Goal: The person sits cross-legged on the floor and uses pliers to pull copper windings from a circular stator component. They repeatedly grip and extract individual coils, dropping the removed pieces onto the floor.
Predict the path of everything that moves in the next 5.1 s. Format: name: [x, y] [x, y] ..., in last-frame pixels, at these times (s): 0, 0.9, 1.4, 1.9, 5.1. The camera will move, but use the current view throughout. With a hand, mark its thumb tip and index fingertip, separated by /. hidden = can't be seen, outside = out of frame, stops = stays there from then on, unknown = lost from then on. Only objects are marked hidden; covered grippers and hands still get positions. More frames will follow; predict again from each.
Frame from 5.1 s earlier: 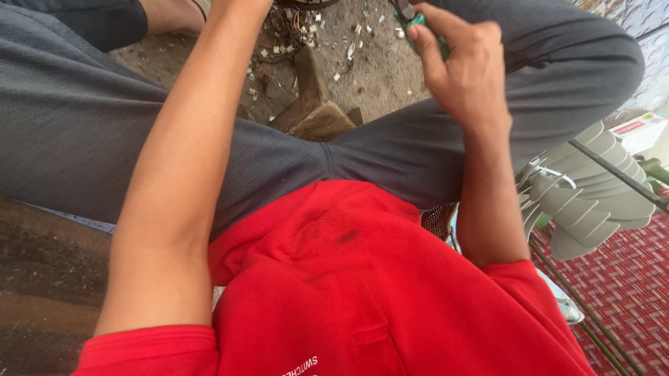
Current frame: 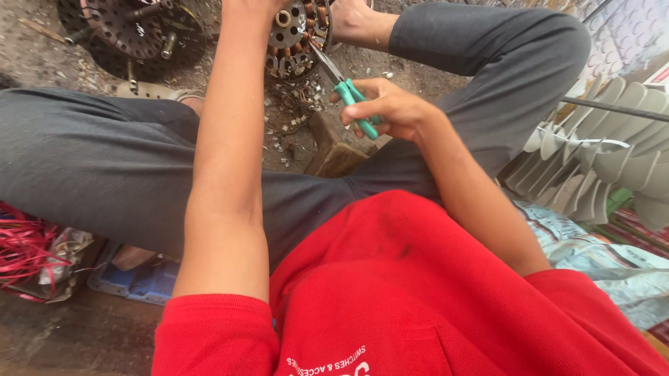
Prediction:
green-handled pliers: [346, 90] [343, 79] [365, 105] [368, 116] [374, 70]
circular stator with copper windings: hidden hidden hidden [312, 19] [310, 0]
small copper coil: [316, 44] [308, 52] [322, 83] [337, 80] hidden
right hand: [344, 114]/[334, 100] [350, 90]/[362, 82] [377, 113]/[376, 110] [378, 118]/[368, 144] [378, 69]/[370, 96]

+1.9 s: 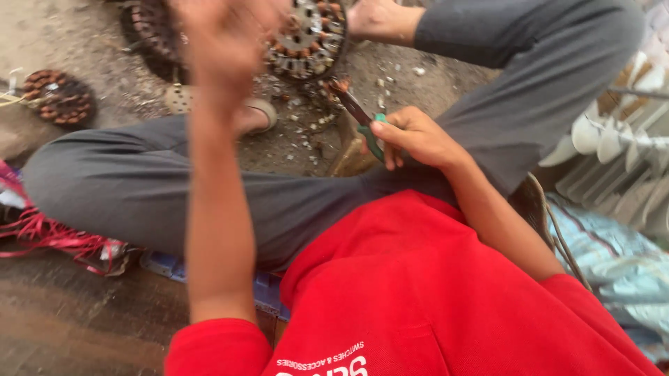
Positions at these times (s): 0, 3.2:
green-handled pliers: [368, 123] [380, 71]
circular stator with copper windings: [303, 31] [300, 13]
right hand: [376, 126]/[371, 151] [382, 71]/[378, 98]

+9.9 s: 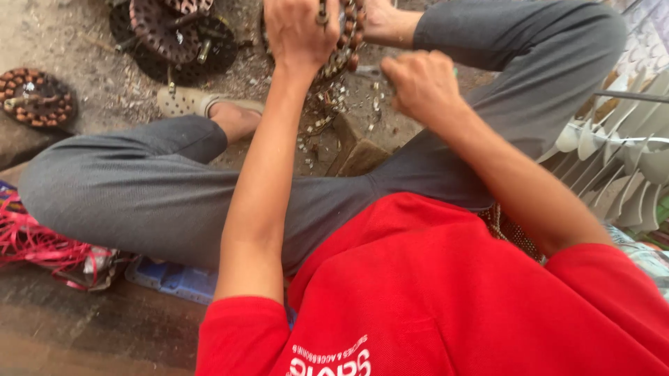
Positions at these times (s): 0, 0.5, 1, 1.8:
green-handled pliers: [383, 71] [379, 109] [403, 102] [392, 124]
circular stator with copper windings: [322, 23] [327, 23] [333, 24] [357, 32]
small copper coil: [352, 63] [353, 97] [374, 57] hidden
right hand: [397, 79]/[392, 71] [388, 123]/[383, 113] [383, 114]/[373, 113] [389, 145]/[363, 121]

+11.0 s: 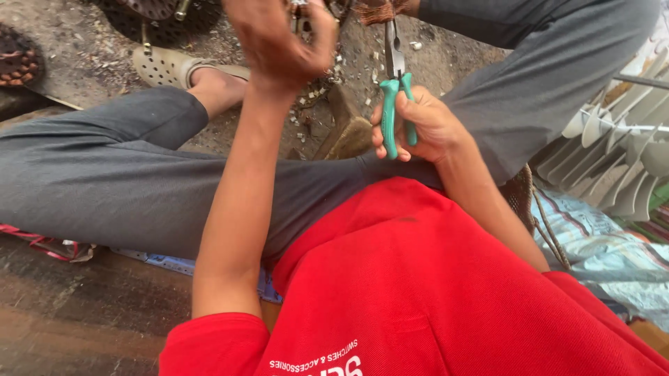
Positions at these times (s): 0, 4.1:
green-handled pliers: [395, 81] [399, 14]
right hand: [405, 94]/[381, 118] [384, 61]/[365, 28]

